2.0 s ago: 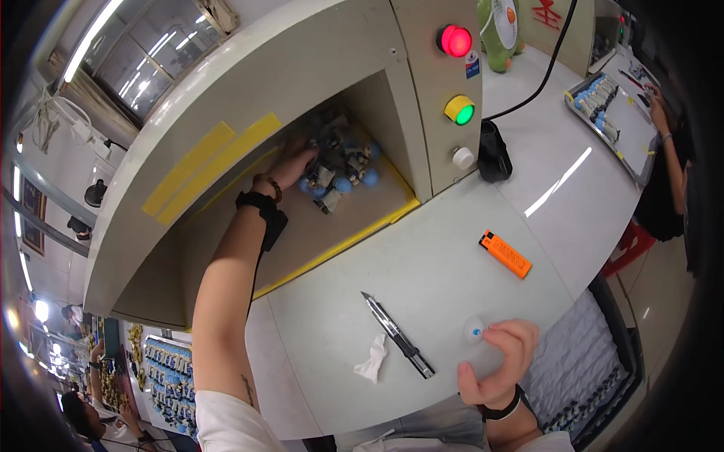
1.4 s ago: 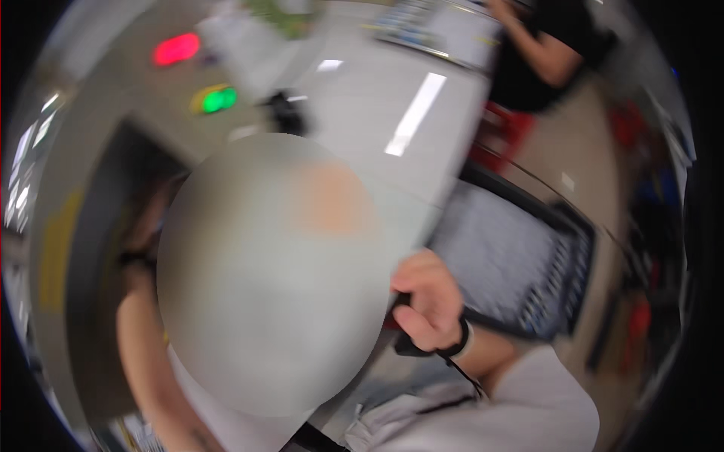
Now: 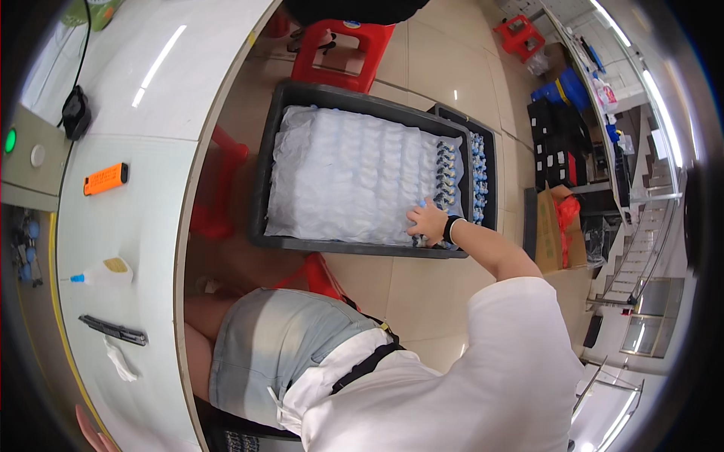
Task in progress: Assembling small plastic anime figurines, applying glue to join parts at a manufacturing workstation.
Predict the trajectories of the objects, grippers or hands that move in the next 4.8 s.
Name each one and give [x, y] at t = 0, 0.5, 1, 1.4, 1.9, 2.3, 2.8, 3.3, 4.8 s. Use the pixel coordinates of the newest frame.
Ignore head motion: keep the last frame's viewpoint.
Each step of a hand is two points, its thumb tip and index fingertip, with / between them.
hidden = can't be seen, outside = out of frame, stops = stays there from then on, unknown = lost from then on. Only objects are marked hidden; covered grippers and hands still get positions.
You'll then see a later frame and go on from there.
bunch of blue-haired figurines: [421, 224] [434, 234] [358, 243] outside outside outside outside hidden hidden
left hand: [96, 433]/[77, 410] [116, 440]/[101, 420] outside outside outside/[124, 429] [152, 450]/[150, 421] [158, 440]/[153, 421] unknown
right hand: [429, 246]/[413, 233] [430, 245]/[413, 243] [353, 245]/[344, 222] outside outside/[125, 433] outside/[134, 439] outside [159, 405]/[144, 390] [183, 411]/[177, 409]

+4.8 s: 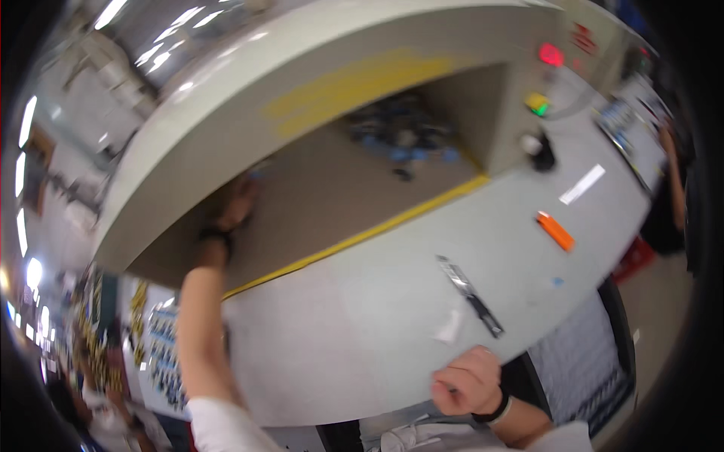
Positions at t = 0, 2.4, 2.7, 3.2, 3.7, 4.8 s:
bunch of blue-haired figurines: [249, 181] [233, 198] stops
bunch of blue-haired figurines: hidden [575, 420] [573, 381] [416, 417] [259, 183] hidden
right hand: [436, 381]/[439, 377] [572, 422]/[580, 412] [577, 386]/[588, 376] [415, 443]/[419, 417] [447, 377]/[453, 350] [602, 371]/[619, 362]

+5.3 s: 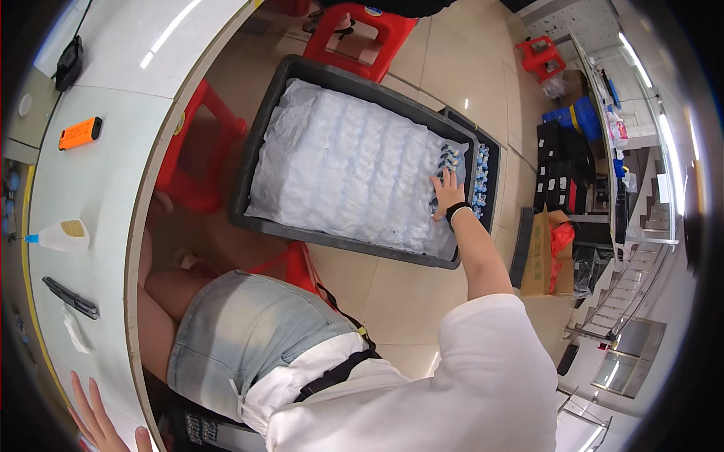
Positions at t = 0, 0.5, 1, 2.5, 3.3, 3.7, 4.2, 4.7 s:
left hand: [142, 430]/[94, 386] [146, 429]/[115, 388] [151, 431]/[125, 393] unknown

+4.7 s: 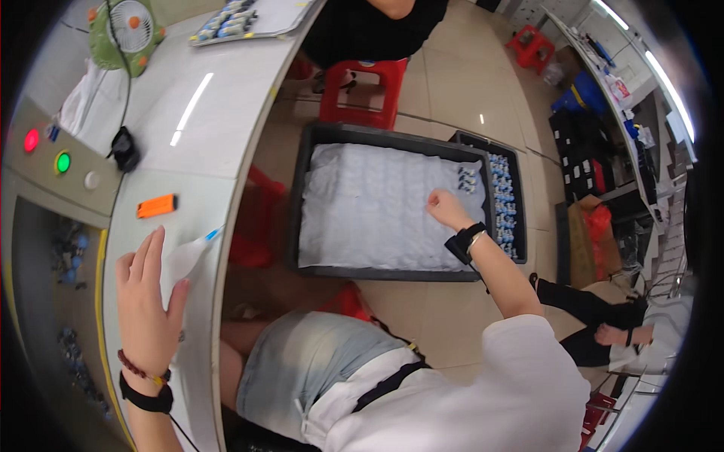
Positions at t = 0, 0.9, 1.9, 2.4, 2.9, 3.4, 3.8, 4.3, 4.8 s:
small glue bottle with blue nozzle: [190, 253] [154, 242] stops
large white tissue sheet: [385, 209] [385, 209] [385, 209] [385, 209] [385, 209] [385, 209] [397, 208] [408, 197] [409, 189]
bunch of blue-haired figurines: [467, 180] [471, 176] outside [113, 409] hidden hidden hidden hidden hidden
left hand: [168, 285]/[162, 238] [172, 256]/[149, 241] [157, 433]/[169, 418] [107, 407]/[106, 404] [120, 418]/[121, 416] [102, 354]/[90, 346] [94, 406]/[78, 406] outside/[165, 451] [332, 406]/[267, 363]
right hand: [429, 207]/[431, 203] [475, 189]/[467, 170] outside [195, 410]/[166, 393] [204, 409]/[197, 411] [443, 226]/[443, 224] [372, 268]/[375, 252] [400, 202]/[402, 201] [494, 243]/[489, 230]

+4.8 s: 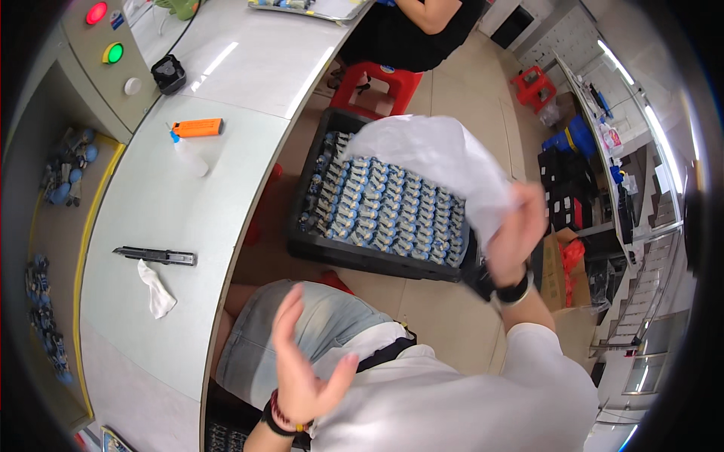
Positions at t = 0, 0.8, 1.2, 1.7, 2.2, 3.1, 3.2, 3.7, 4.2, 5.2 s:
large white tissue sheet: [441, 158] [328, 290] [316, 260] [386, 258] [369, 259] [314, 261] [307, 262] [267, 262] [382, 274] outside
left hand: [349, 358]/[292, 300] [282, 325]/[275, 295] [315, 308]/[311, 271] [297, 281]/[250, 276] [273, 271]/[288, 257] [263, 261]/[274, 249] [265, 255]/[263, 238] [358, 262]/[299, 211] [351, 281]/[349, 238] [338, 293]/[322, 270]
right hand: [507, 202]/[504, 194] [368, 212]/[363, 198] [316, 255]/[309, 258] [349, 234]/[340, 235] [418, 195]/[409, 194] [281, 324]/[231, 282] [277, 313]/[226, 267] [331, 238]/[297, 164] [406, 263]/[366, 228] outside

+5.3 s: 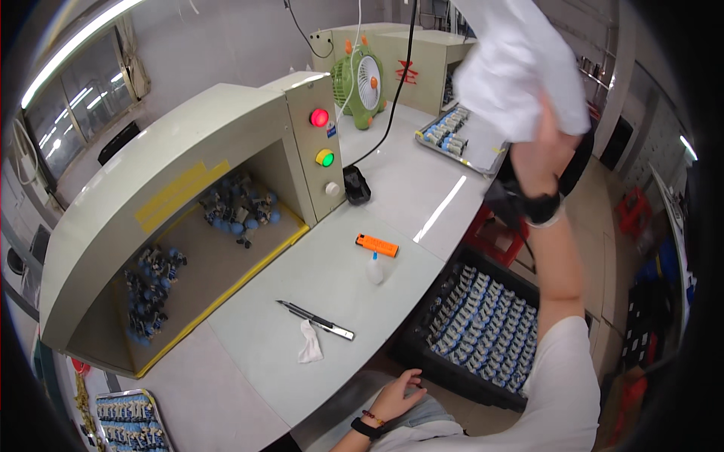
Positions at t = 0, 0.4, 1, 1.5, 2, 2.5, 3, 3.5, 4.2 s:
large white tissue sheet: [520, 70] [354, 35] [373, 149] [373, 149] [373, 149] [373, 149] hidden hidden hidden
left hand: [424, 391]/[419, 372] [417, 389]/[410, 373] [419, 396]/[413, 378] [411, 396]/[408, 378] [400, 394]/[393, 377] [394, 393]/[387, 376] stops
right hand: [533, 100]/[550, 77] [362, 71]/[347, 70] [383, 177]/[362, 153] [482, 312]/[491, 294] [426, 349]/[430, 320] [425, 344]/[432, 318] [425, 344]/[433, 319] [427, 341]/[437, 316] [433, 334]/[443, 316]

